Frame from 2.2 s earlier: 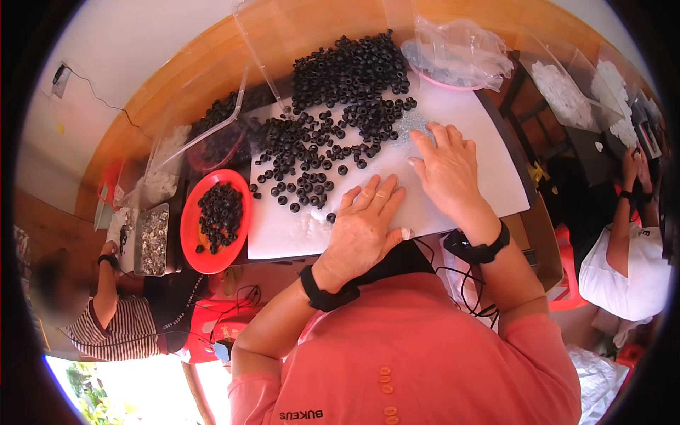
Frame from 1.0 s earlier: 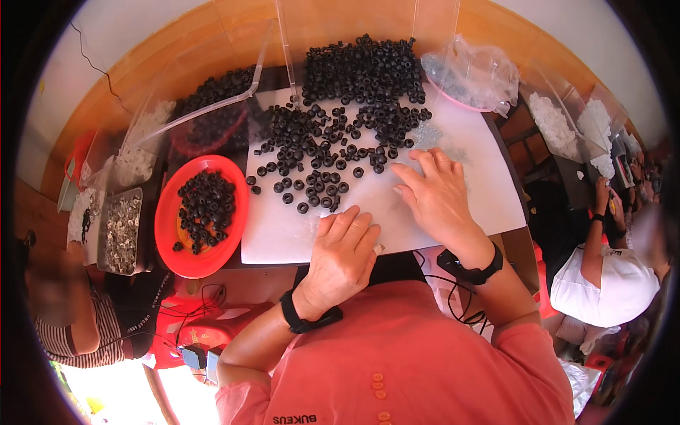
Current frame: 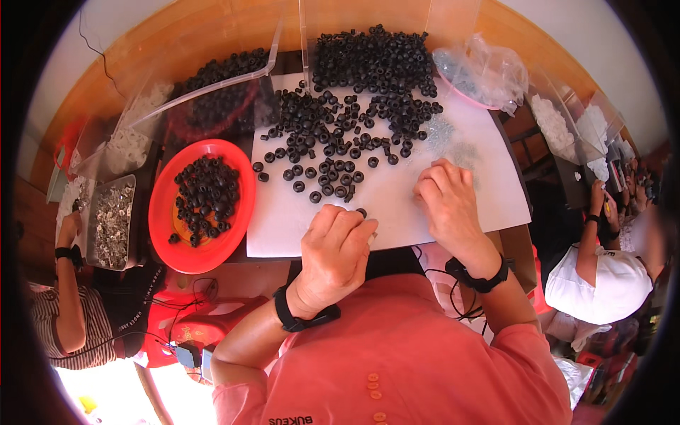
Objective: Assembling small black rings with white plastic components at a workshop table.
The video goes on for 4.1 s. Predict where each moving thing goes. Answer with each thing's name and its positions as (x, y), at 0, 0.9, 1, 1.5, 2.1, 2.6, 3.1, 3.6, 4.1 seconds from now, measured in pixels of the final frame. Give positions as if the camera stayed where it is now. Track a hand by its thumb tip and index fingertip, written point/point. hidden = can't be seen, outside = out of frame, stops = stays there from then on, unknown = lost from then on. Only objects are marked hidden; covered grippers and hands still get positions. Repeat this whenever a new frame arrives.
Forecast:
black plastic ring: (361, 214) (361, 213) (361, 213) (361, 213) hidden hidden (345, 218) (335, 221) (316, 217)
tiny metal spring: hidden (430, 193) (416, 205) (405, 200) (388, 203) (385, 212) (356, 217) hidden hidden
left hand: (357, 238)/(372, 222) (391, 203)/(398, 200) (396, 207)/(401, 204) (347, 202)/(346, 197) (349, 219)/(353, 210) (341, 222)/(350, 209) (341, 226)/(345, 211) (330, 223)/(334, 211) (311, 223)/(317, 207)
right hand: (423, 198)/(422, 192) (433, 201)/(434, 194) (425, 206)/(424, 197) (411, 202)/(412, 197) (393, 207)/(398, 201) (390, 216)/(395, 210) (365, 221)/(367, 214) (360, 223)/(350, 207) (369, 197)/(366, 194)

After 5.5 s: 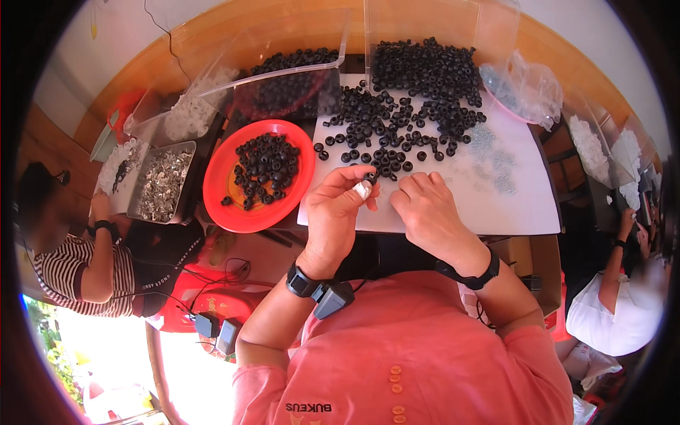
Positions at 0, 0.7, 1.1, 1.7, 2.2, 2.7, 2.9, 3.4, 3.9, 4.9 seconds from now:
black plastic ring: (370, 178) (371, 187) (377, 189) (382, 194) stops
small black plastic plug: hidden hidden (399, 178) hidden hidden hidden hidden (390, 190) (388, 193) hidden
left hand: (365, 184)/(370, 169) (367, 191)/(371, 176) (372, 193)/(379, 179) (380, 198)/(384, 186) (379, 197)/(384, 185) (381, 197)/(385, 190) (381, 197)/(384, 191) (382, 201)/(385, 192) stops
right hand: (403, 210)/(402, 204) (395, 203)/(398, 200) (404, 184)/(408, 178) (388, 186)/(393, 183) (391, 182)/(398, 179) (387, 187)/(394, 188) (388, 188)/(394, 190) (400, 194)/(399, 189) (398, 199)/(402, 196) (393, 209)/(397, 202)

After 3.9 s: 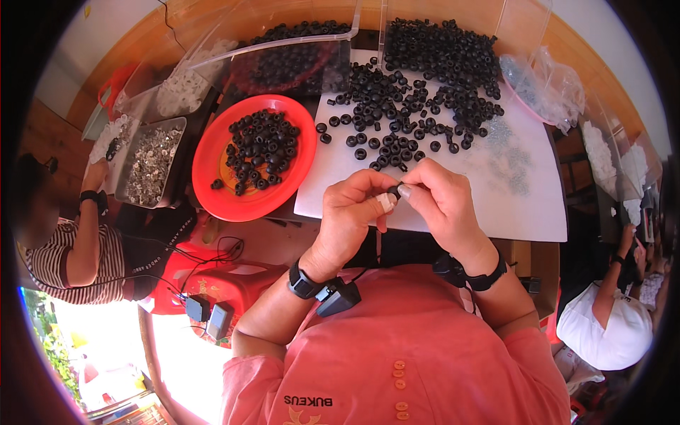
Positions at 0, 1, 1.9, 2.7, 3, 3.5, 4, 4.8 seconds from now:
left hand: (393, 197)/(396, 187) (391, 195)/(394, 187) (382, 194)/(386, 189) (386, 184)/(391, 178) (387, 181)/(394, 175) (392, 189)/(398, 178) (390, 195)/(393, 184) (390, 200)/(395, 186)
right hand: (409, 193)/(414, 191) (402, 203)/(410, 197) (383, 210)/(388, 189) (407, 180)/(405, 178) (409, 181)/(403, 173) (410, 181)/(407, 171) (403, 182)/(400, 174) (402, 186)/(400, 179)

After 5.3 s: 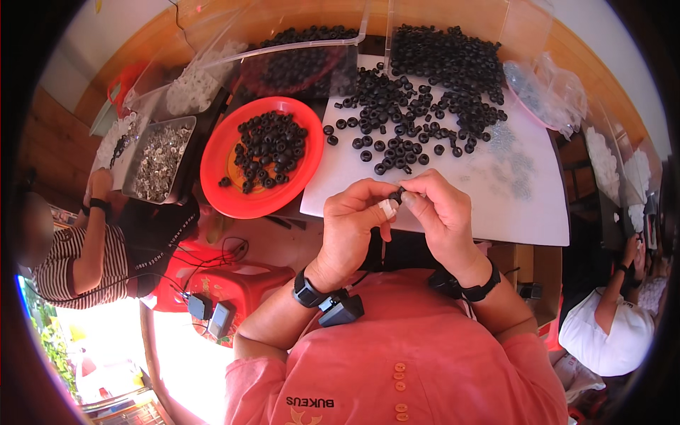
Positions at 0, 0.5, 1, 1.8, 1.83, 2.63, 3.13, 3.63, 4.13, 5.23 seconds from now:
left hand: (394, 203)/(396, 192) (393, 206)/(395, 193) (393, 205)/(393, 192) (390, 206)/(391, 198) (390, 206)/(392, 198) (390, 205)/(391, 197) (387, 203)/(389, 194) (387, 203)/(389, 191) (394, 209)/(399, 204) (387, 215)/(399, 197)
right hand: (409, 193)/(409, 188) (417, 199)/(409, 191) (413, 201)/(411, 194) (408, 209)/(405, 200) (409, 209)/(406, 200) (407, 196)/(404, 195) (401, 205)/(399, 195) (388, 210)/(397, 193) (387, 214)/(401, 206) (399, 210)/(404, 200)

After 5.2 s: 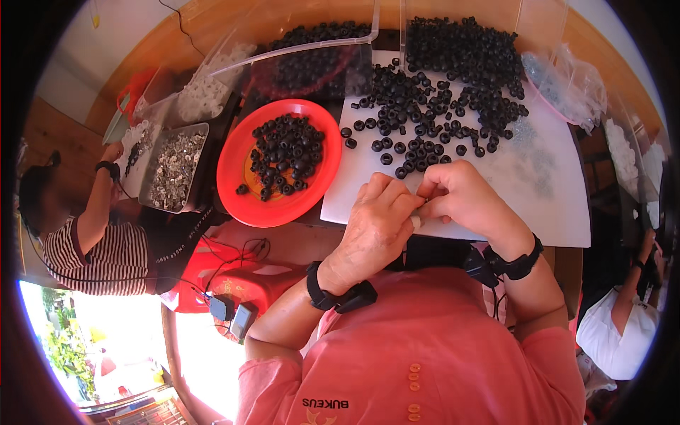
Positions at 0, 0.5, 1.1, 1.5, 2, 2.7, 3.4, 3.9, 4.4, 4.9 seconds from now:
left hand: (409, 219)/(420, 201) (413, 211)/(420, 198) (415, 207)/(418, 197) (410, 210)/(415, 200) (412, 208)/(418, 201) (424, 209)/(421, 199) (403, 180)/(381, 123) (440, 185)/(422, 123) (423, 195)/(410, 134) (413, 199)/(418, 154)
right hand: (420, 214)/(426, 203) (430, 202)/(433, 200) (423, 201)/(425, 199) (423, 201)/(426, 199) (425, 203)/(430, 200) (442, 201)/(444, 199) (446, 211)/(449, 211) (445, 218)/(449, 217) (450, 225)/(454, 221) (494, 190)/(492, 184)

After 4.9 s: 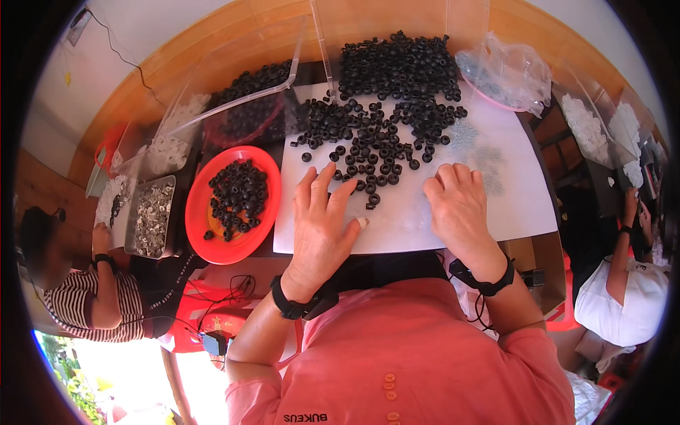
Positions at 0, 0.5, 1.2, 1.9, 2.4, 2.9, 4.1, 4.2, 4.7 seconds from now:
tiny metal spring: hidden (413, 215) (419, 206) (422, 213) (406, 211) (378, 235) hidden hidden hidden
black plastic ring: hidden hidden hidden hidden hidden (373, 198) hidden hidden (389, 215)
left hand: (357, 221)/(351, 180) (407, 224)/(405, 215) (410, 216)/(414, 212) (416, 220)/(418, 209) (405, 207)/(405, 210) (375, 235)/(376, 233) (368, 201)/(376, 192) (368, 202)/(379, 193) (369, 241)/(384, 227)
right hand: (437, 197)/(433, 192) (426, 217)/(422, 211) (425, 205)/(422, 195) (429, 214)/(427, 198) (431, 218)/(430, 204) (449, 200)/(443, 190) (410, 220)/(414, 215) stops

